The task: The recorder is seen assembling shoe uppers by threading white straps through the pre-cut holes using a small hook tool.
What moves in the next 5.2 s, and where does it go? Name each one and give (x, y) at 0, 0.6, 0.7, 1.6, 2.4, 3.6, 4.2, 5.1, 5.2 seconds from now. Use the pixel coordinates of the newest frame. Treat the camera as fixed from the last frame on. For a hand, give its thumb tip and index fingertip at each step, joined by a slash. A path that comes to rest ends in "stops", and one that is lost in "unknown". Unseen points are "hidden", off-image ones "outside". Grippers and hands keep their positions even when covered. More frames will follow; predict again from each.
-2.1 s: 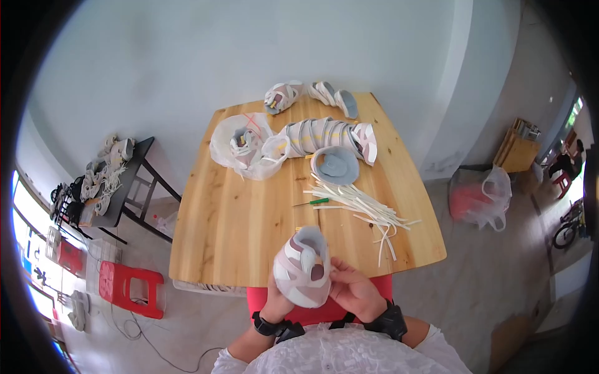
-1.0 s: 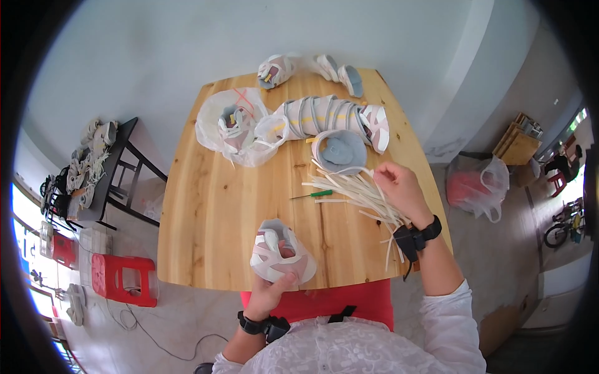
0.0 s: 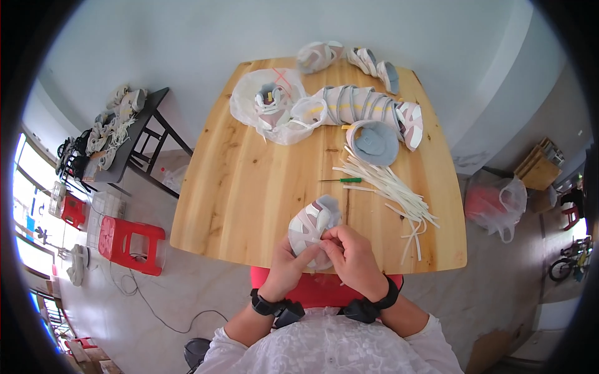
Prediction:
white and pink shoe upper: (314, 230) (306, 237) (308, 237) (295, 235) (313, 232) stops
flat white strap: (324, 242) (315, 247) (316, 246) (329, 252) (317, 261) (316, 258) (325, 263) (325, 263) (322, 255)
green-handled hook tool: (343, 180) (343, 180) (343, 180) (333, 181) (331, 240) (329, 250) (327, 249) (321, 242) (324, 243)
left hand: (315, 247)/(316, 231) (313, 250)/(311, 238) (315, 251)/(313, 239) (292, 239)/(293, 230) (312, 244)/(314, 235) (311, 244)/(311, 235) (314, 248)/(313, 236) (309, 242)/(310, 233) (309, 240)/(311, 233)
right hand: (327, 242)/(329, 239) (323, 249)/(328, 246) (323, 248)/(329, 246) (341, 180)/(341, 180) (324, 244)/(329, 242) (336, 255)/(338, 253) (331, 256)/(333, 252) (325, 252)/(328, 252) (330, 248)/(334, 247)

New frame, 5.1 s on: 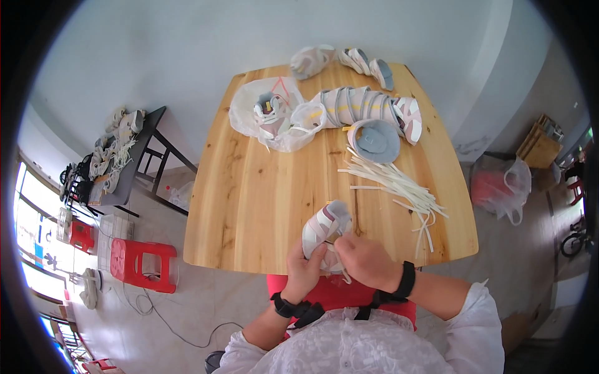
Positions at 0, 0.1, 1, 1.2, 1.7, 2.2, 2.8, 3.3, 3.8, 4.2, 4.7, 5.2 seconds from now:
flat white strap: (339, 265) (336, 257) (331, 250) (330, 252) (329, 257) (331, 252) (331, 259) (330, 264) (331, 255) stops
green-handled hook tool: (333, 244) (336, 244) (334, 245) (329, 245) (331, 242) (333, 240) hidden hidden hidden (348, 236) (343, 236) (343, 247)
right hand: (338, 254)/(341, 253) (343, 249)/(346, 247) (343, 252)/(345, 249) (340, 254)/(341, 252) (334, 252)/(337, 249) (338, 245)/(340, 242) (333, 245)/(336, 244) (332, 242)/(335, 243) (350, 252)/(355, 248) (344, 247)/(352, 239) (342, 246)/(348, 242) (351, 252)/(356, 250)

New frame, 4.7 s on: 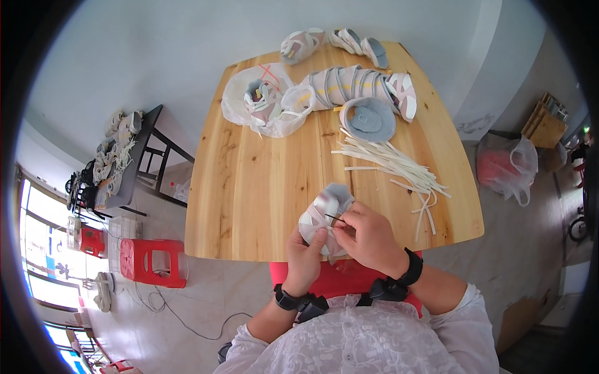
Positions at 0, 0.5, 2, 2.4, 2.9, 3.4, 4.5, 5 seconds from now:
white and pink shoe upper: (325, 217) (326, 220) (335, 228) (337, 235) (336, 229) (333, 230) (282, 224) (282, 223)
flat white strap: (328, 237) (331, 238) (341, 240) (341, 236) (343, 239) (338, 238) (283, 232) (286, 231)
green-handled hook tool: (338, 220) (337, 231) (357, 225) (357, 227) (369, 205) (355, 227) hidden hidden
left hand: (321, 229)/(320, 217) (322, 230)/(321, 220) (327, 225)/(331, 214) (333, 234)/(335, 221) (330, 231)/(333, 219) (327, 228)/(330, 216) (270, 229)/(273, 219) (270, 227)/(273, 214)
right hand: (337, 231)/(343, 226) (346, 237)/(350, 234) (350, 224)/(352, 219) (344, 233)/(342, 225) (362, 209)/(366, 206) (344, 231)/(345, 222) (314, 289)/(316, 284) (320, 309)/(319, 306)

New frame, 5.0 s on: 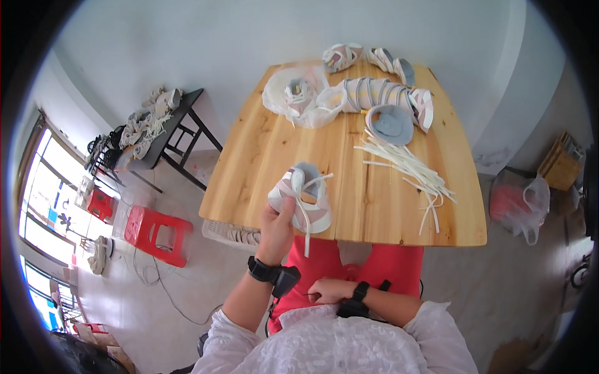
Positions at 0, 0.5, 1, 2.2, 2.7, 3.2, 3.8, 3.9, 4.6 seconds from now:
white and pink shoe upper: (300, 197) (308, 190) (315, 191) (325, 199) (325, 200) (326, 201) (325, 202) stops
flat white strap: (302, 206) (311, 200) (319, 200) (335, 200) (338, 207) (338, 209) (338, 216) stops
green-handled hook tool: hidden hidden hidden (359, 196) (359, 209) (361, 189) (346, 194) (346, 194) (351, 197)
left hand: (289, 198)/(294, 188) (296, 193)/(303, 184) (305, 191)/(311, 183) (322, 200)/(325, 195) stops
right hand: (316, 301)/(316, 299) (398, 287)/(402, 280) (403, 300)/(405, 296) (348, 201)/(350, 201) (349, 213)/(355, 218) (351, 194)/(353, 188) (337, 204)/(335, 198) (338, 203)/(336, 198) (344, 202)/(342, 203)

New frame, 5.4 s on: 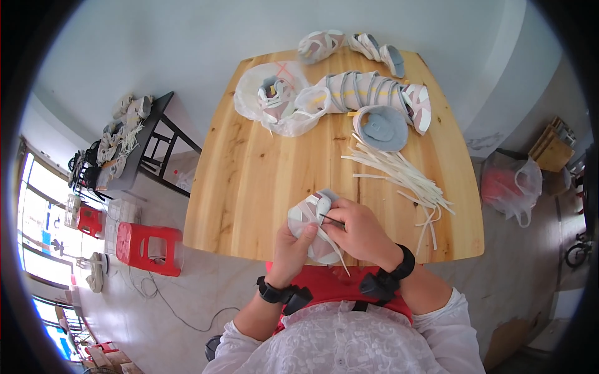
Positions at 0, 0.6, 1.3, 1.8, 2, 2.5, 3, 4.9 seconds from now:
green-handled hook tool: (335, 221) (342, 218) (363, 237) (349, 235) (347, 236) (351, 238) (360, 232) (347, 232)
left hand: (313, 224)/(314, 211) (310, 221)/(312, 211) (303, 226)/(307, 216) (309, 232)/(311, 221) (309, 231)/(310, 218) (311, 230)/(312, 219) (318, 240)/(319, 222) (333, 229)/(325, 212)
right hand: (323, 225)/(324, 219) (335, 223)/(336, 213) (351, 243)/(354, 242) (338, 240)/(344, 229) (339, 239)/(342, 229) (342, 242)/(346, 234) (358, 238)/(362, 230) (346, 237)/(344, 230)

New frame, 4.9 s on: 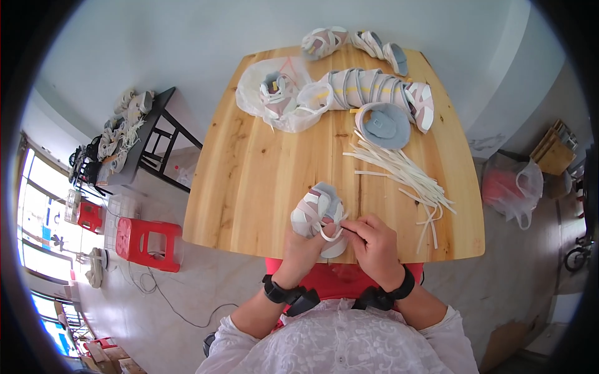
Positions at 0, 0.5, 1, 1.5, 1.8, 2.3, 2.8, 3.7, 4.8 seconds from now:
flat white strap: (328, 235) (327, 235) (326, 235) (326, 231) (326, 228) (321, 220) (321, 223) (317, 223) (326, 225)
green-handled hook tool: (348, 229) (352, 227) (354, 222) (357, 221) (357, 221) (357, 222) (339, 234) stops
left hand: (334, 226)/(327, 209) (332, 226)/(326, 212) (331, 231)/(326, 213) (332, 233)/(326, 212) (333, 234)/(327, 210) (321, 226)/(315, 210) (322, 228)/(313, 210) (316, 223)/(312, 215) (330, 232)/(324, 219)
right hand: (347, 234)/(345, 227) (342, 231)/(345, 224) (339, 230)/(347, 223) (339, 231)/(347, 229) (338, 231)/(345, 230) (358, 228)/(359, 224) (348, 241)/(346, 236) (344, 240)/(343, 235) (348, 239)/(350, 238)

